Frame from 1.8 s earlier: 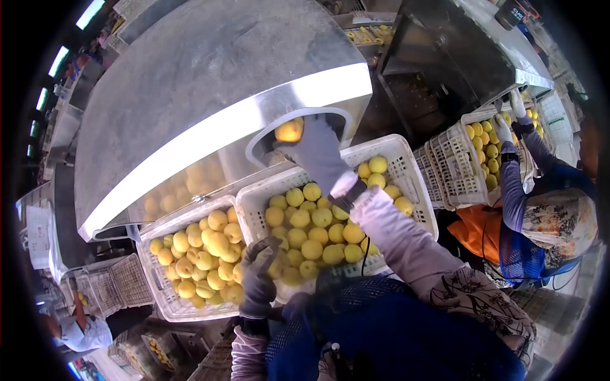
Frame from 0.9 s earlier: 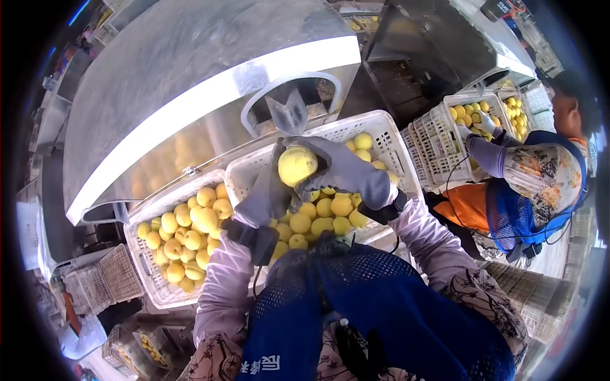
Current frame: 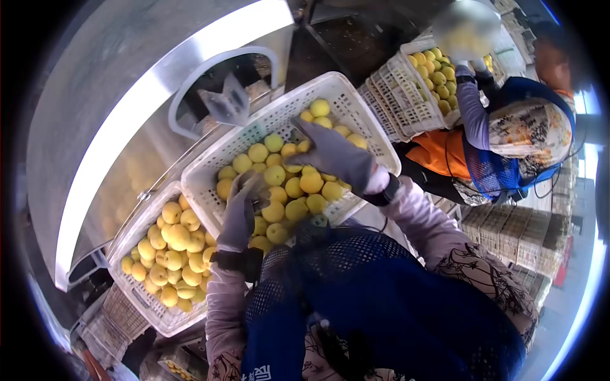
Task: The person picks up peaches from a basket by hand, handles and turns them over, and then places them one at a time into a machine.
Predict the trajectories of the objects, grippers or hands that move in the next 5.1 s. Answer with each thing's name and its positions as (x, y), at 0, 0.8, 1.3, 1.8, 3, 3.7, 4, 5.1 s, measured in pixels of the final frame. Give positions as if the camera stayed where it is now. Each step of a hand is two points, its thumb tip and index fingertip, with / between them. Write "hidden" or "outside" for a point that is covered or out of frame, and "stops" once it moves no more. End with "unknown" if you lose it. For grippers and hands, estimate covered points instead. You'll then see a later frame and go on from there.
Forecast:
yellow peach: hidden hidden (340, 138) (290, 165) (258, 157) (236, 126) (230, 105) hidden
yellow peach: hidden hidden hidden (254, 177) (227, 186) (218, 178) (217, 194) (234, 110)
yellow peach: hidden hidden (313, 147) (266, 211) (246, 224) (226, 220) (229, 231) (235, 169)
left hand: (253, 176)/(260, 170) (357, 156)/(345, 135) (322, 131)/(305, 115) (259, 188)/(257, 166) (214, 198)/(229, 173) (206, 191)/(220, 167) (211, 204)/(223, 180) (226, 146)/(214, 123)
right hand: (290, 159)/(298, 120) (352, 146)/(357, 132) (341, 159)/(342, 145) (297, 182)/(285, 140) (265, 178)/(250, 136) (226, 149)/(236, 102) (225, 120)/(229, 85) (235, 125)/(233, 87)

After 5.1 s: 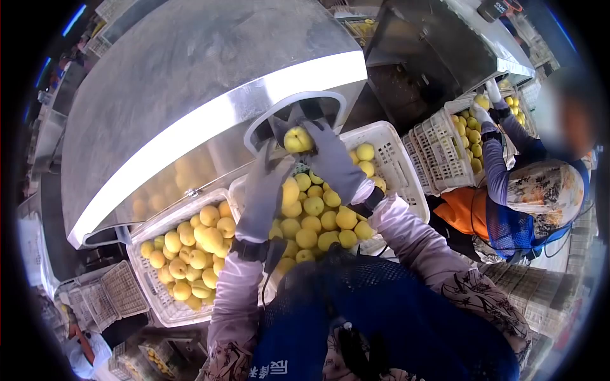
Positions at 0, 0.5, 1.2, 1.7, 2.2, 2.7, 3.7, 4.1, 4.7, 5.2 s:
yellow peach: (289, 192) (275, 187) (288, 124) hidden hidden hidden hidden hidden hidden hidden
yellow peach: hidden hidden hidden hidden (363, 200) (366, 172) (285, 198) (296, 168) (298, 142) (289, 124)
yellow peach: hidden hidden hidden hidden hidden hidden (278, 234) (287, 212) (288, 194) (273, 220)
left hand: (285, 169)/(277, 147) (280, 186)/(276, 170) (268, 188)/(279, 190) (345, 216)/(345, 190) (349, 228)/(348, 215) (348, 242)/(347, 231) (280, 218)/(284, 199) (292, 179)/(284, 166) (294, 169)/(282, 144) (271, 194)/(267, 179)
right hand: (296, 153)/(301, 120) (288, 196)/(286, 149) (279, 139)/(295, 113) (369, 215)/(368, 188) (371, 205)/(364, 194) (373, 187)/(365, 162) (288, 221)/(284, 178) (300, 184)/(298, 142) (298, 157)/(300, 121) (276, 138)/(298, 111)

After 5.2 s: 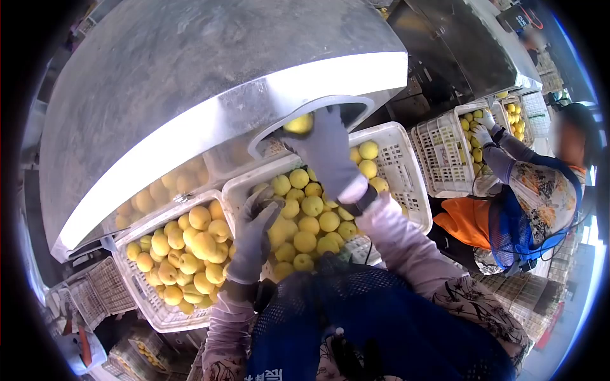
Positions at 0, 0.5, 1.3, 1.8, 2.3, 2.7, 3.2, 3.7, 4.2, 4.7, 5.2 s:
yellow peach: (275, 231) (302, 184) (313, 143) hidden hidden hidden hidden hidden hidden hidden hidden
yellow peach: hidden hidden hidden hidden (363, 197) (357, 179) (308, 145) hidden hidden hidden hidden
yellow-green peach: hidden hidden hidden hidden (340, 193) (333, 204) (271, 214) (285, 196) (308, 148) hidden hidden
left hand: (274, 202)/(269, 184) (294, 186)/(298, 176) (284, 168)/(282, 149) (325, 217)/(312, 194) (339, 199)/(342, 175) (338, 210)/(336, 176) (286, 226)/(267, 179) (272, 192)/(279, 186) (269, 191)/(273, 174) (347, 200)/(330, 182) (356, 176)/(345, 159)
right hand: (282, 139)/(310, 107) (303, 209)/(306, 162) (301, 169)/(321, 117) (353, 184)/(366, 154) (366, 206)/(360, 188) (359, 194)/(358, 152) (299, 158)/(314, 117) (304, 203)/(308, 152) (293, 167)/(324, 123) (378, 176)/(389, 153) (355, 150)/(375, 145)

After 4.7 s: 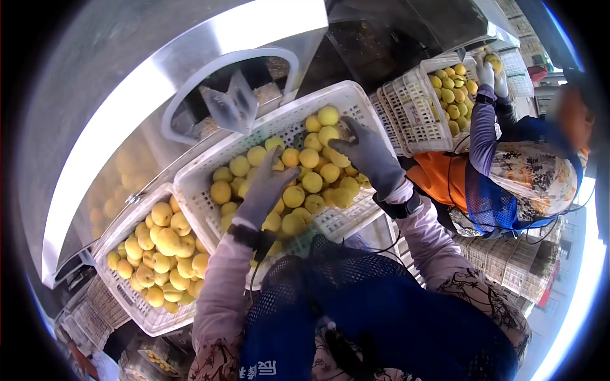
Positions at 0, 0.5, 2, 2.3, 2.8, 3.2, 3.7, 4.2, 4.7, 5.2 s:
yellow peach: (328, 116) (327, 114) (229, 210) (226, 178) (218, 89) hidden hidden hidden hidden hidden
yellow peach: hidden hidden (197, 215) (203, 207) (217, 212) (217, 183) (235, 128) (213, 79) hidden hidden
yellow-orange peach: hidden hidden (214, 256) (218, 252) (230, 250) (224, 232) (217, 220) (215, 221) (233, 182) (224, 92)
left hand: (299, 173)/(282, 155) (318, 145)/(304, 129) (165, 229)/(205, 204) (172, 222)/(205, 188) (193, 217)/(218, 196) (210, 204)/(202, 172) (202, 183)/(203, 155) (229, 215)/(204, 189) (204, 160)/(242, 161) (206, 181)/(230, 177)
right hand: (329, 142)/(342, 115) (312, 118)/(334, 110) (253, 225)/(222, 164) (230, 207)/(227, 141) (201, 107)/(239, 72) (223, 215)/(207, 156) (222, 158)/(239, 98) (207, 123)/(230, 72) (242, 205)/(235, 144) (221, 112)/(232, 69)

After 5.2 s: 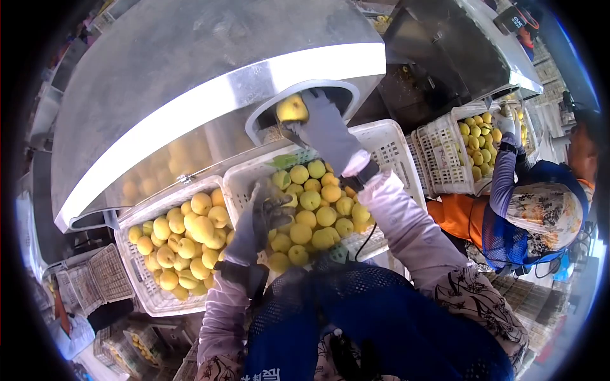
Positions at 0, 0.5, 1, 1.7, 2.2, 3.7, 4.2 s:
yellow peach: hidden (360, 211) (374, 194) (372, 171) (295, 99) hidden hidden
yellow peach: hidden hidden hidden (344, 212) (281, 231) hidden hidden
yellow-green peach: hidden hidden hidden (325, 233) (268, 270) (282, 188) (307, 160)
left hand: (261, 179)/(280, 183) (337, 233)/(333, 209) (348, 216)/(350, 202) (348, 210)/(348, 201) (274, 237)/(277, 215) (274, 178)/(288, 168) (295, 174)/(302, 148)
right hand: (286, 125)/(301, 91) (353, 221)/(356, 194) (378, 191)/(367, 185) (371, 182)/(370, 154) (276, 112)/(310, 85) (294, 207)/(295, 155) (304, 178)/(306, 145)

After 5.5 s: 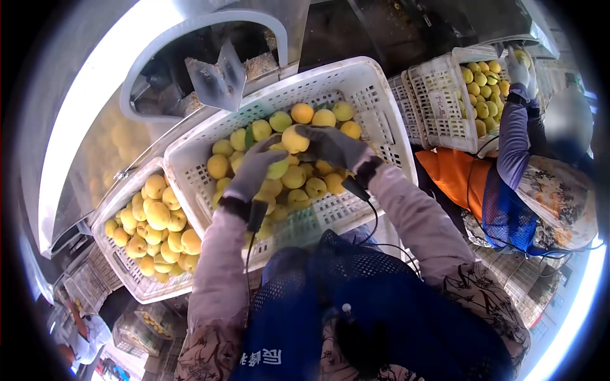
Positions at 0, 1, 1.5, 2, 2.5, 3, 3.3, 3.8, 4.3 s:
yellow peach: (295, 139) (201, 68) hidden hidden hidden hidden hidden hidden hidden
yellow-green peach: (276, 164) (203, 218) (212, 155) (217, 89) hidden hidden hidden hidden hidden
yellow peach: hidden hidden hidden hidden hidden (297, 159) (304, 139) (261, 157) (217, 133)
yellow peach: hidden hidden hidden hidden hidden hidden hidden (215, 159) (187, 159)
yellow peach: hidden hidden hidden hidden hidden hidden hidden (222, 208) (207, 205)
left hand: (285, 160)/(281, 136) (185, 207)/(192, 183) (210, 168)/(212, 136) (194, 167)/(187, 136) (277, 196)/(266, 168) (279, 180)/(275, 168) (287, 198)/(285, 173) (183, 163)/(228, 148) (170, 166)/(202, 140)
right hand: (300, 130)/(291, 132) (192, 86)/(217, 35) (217, 185)/(215, 115) (214, 117)/(226, 56) (269, 153)/(287, 104) (298, 159)/(294, 155) (326, 125)/(297, 122) (254, 167)/(272, 110) (212, 164)/(215, 86)

